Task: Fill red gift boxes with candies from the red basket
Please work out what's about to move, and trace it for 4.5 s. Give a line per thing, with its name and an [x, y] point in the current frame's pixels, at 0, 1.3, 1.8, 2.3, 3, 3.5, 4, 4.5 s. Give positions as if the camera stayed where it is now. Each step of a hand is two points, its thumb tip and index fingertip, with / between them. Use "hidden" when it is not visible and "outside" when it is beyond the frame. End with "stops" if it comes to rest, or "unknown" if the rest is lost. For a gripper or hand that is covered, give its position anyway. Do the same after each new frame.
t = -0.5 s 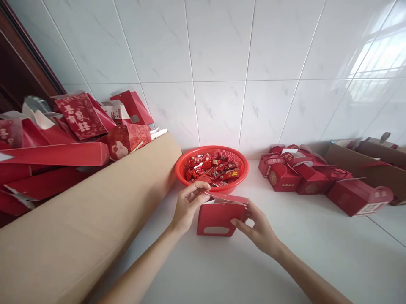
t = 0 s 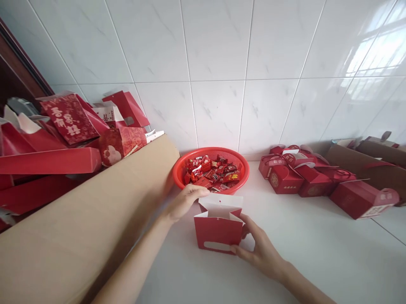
left hand: [211, 190]/[203, 204] [225, 182]/[224, 175] [230, 168]/[227, 170] [216, 193]/[216, 191] [208, 193]/[217, 193] [222, 177]/[226, 173] [219, 174]/[226, 166] [221, 169]/[222, 155]
right hand: [233, 244]/[230, 216] [240, 237]/[238, 211] [243, 223]/[240, 208] [243, 220]/[240, 211] [243, 222]/[238, 213] [244, 218]/[240, 212] [233, 171]/[232, 167] [225, 165]/[223, 161]

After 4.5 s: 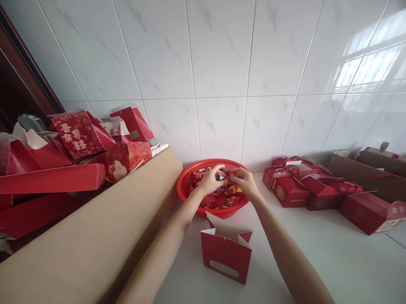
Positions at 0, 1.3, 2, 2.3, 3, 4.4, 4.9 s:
bunch of red and gold wrapped candies: [226, 175] [225, 184] [229, 176] [228, 176] [232, 174] [236, 172] [239, 169]
left hand: [227, 182]/[227, 167] [212, 196]/[216, 193] [226, 183]/[226, 178] [225, 183]/[227, 177] [219, 184]/[215, 192] [200, 191]/[204, 180] [209, 187]/[213, 185]
right hand: [231, 178]/[229, 173] [224, 185]/[226, 187] [227, 171]/[227, 176] [226, 174]/[224, 173] [229, 169]/[226, 172] [235, 167]/[233, 166] [237, 166]/[238, 167]

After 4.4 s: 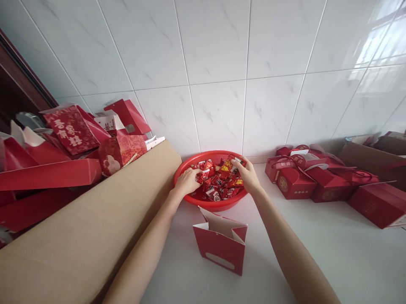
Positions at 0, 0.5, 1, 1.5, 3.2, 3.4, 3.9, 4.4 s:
bunch of red and gold wrapped candies: [233, 165] [236, 161] [242, 157] [244, 158] [240, 160] [240, 160] [240, 160] [230, 163]
left hand: [198, 184]/[202, 173] [207, 180]/[211, 178] [205, 181]/[210, 180] [227, 174]/[227, 173] [215, 189]/[222, 182] [224, 189]/[226, 188] [222, 190]/[218, 186] [219, 151]/[225, 156]
right hand: [231, 159]/[231, 158] [234, 158]/[235, 159] [242, 155]/[242, 157] [244, 154]/[245, 156] [242, 155]/[244, 156] [242, 155]/[244, 156] [241, 155]/[244, 156] [233, 156]/[233, 155]

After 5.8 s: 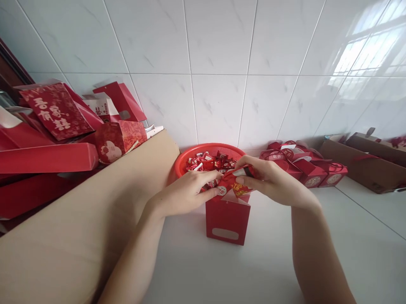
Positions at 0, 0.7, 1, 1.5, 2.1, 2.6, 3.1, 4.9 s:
bunch of red and gold wrapped candies: [233, 183] [240, 181] [239, 180] [239, 181] [239, 179] [242, 176] [243, 176] hidden
left hand: [223, 188]/[229, 188] [229, 198]/[235, 197] [227, 197]/[233, 197] [222, 190]/[221, 196] [219, 189]/[219, 192] [234, 198]/[236, 184] [222, 186]/[217, 199] [218, 194]/[226, 193]
right hand: [238, 178]/[234, 176] [240, 175]/[238, 174] [238, 176]/[237, 174] [238, 178]/[236, 174] [237, 176]/[235, 172] [241, 172]/[239, 171] [240, 171]/[241, 170] [217, 199]/[232, 209]

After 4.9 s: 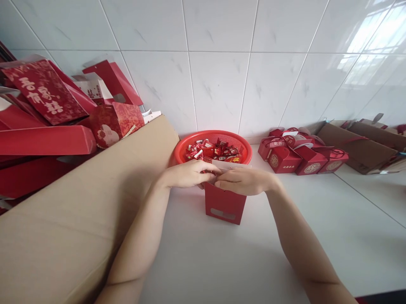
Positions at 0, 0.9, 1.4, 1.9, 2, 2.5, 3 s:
red gift box with oval window: [225, 198] [228, 191] [230, 186] [230, 187] [228, 189] [232, 188] [239, 192]
left hand: [217, 178]/[225, 177] [219, 185]/[221, 179] [222, 170]/[231, 173] [225, 169]/[235, 150] [223, 166]/[233, 155] [227, 168]/[233, 160] [230, 169]/[236, 164]
right hand: [215, 182]/[230, 192] [235, 170]/[233, 155] [238, 170]/[233, 160] [239, 169]/[230, 161] [241, 168]/[233, 164] [241, 168]/[236, 168] [246, 173]/[237, 166]

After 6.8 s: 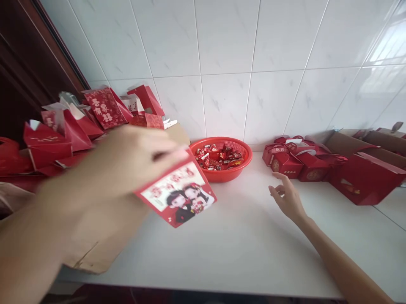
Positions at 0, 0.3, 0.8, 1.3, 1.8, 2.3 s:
red gift box with cartoon couple: [176, 190] [218, 200] [219, 204] [224, 193] stops
red wrapped candy: hidden hidden hidden hidden [214, 151] [227, 144]
left hand: [192, 161]/[175, 173] [230, 179]/[220, 188] [240, 182]/[234, 189] [216, 146]/[214, 146] [210, 161]/[212, 159] [225, 145]/[220, 150]
right hand: [269, 185]/[270, 176] [243, 204]/[243, 184] [231, 216]/[228, 202] [233, 205]/[232, 190] [233, 210]/[232, 191] [236, 212]/[232, 192]

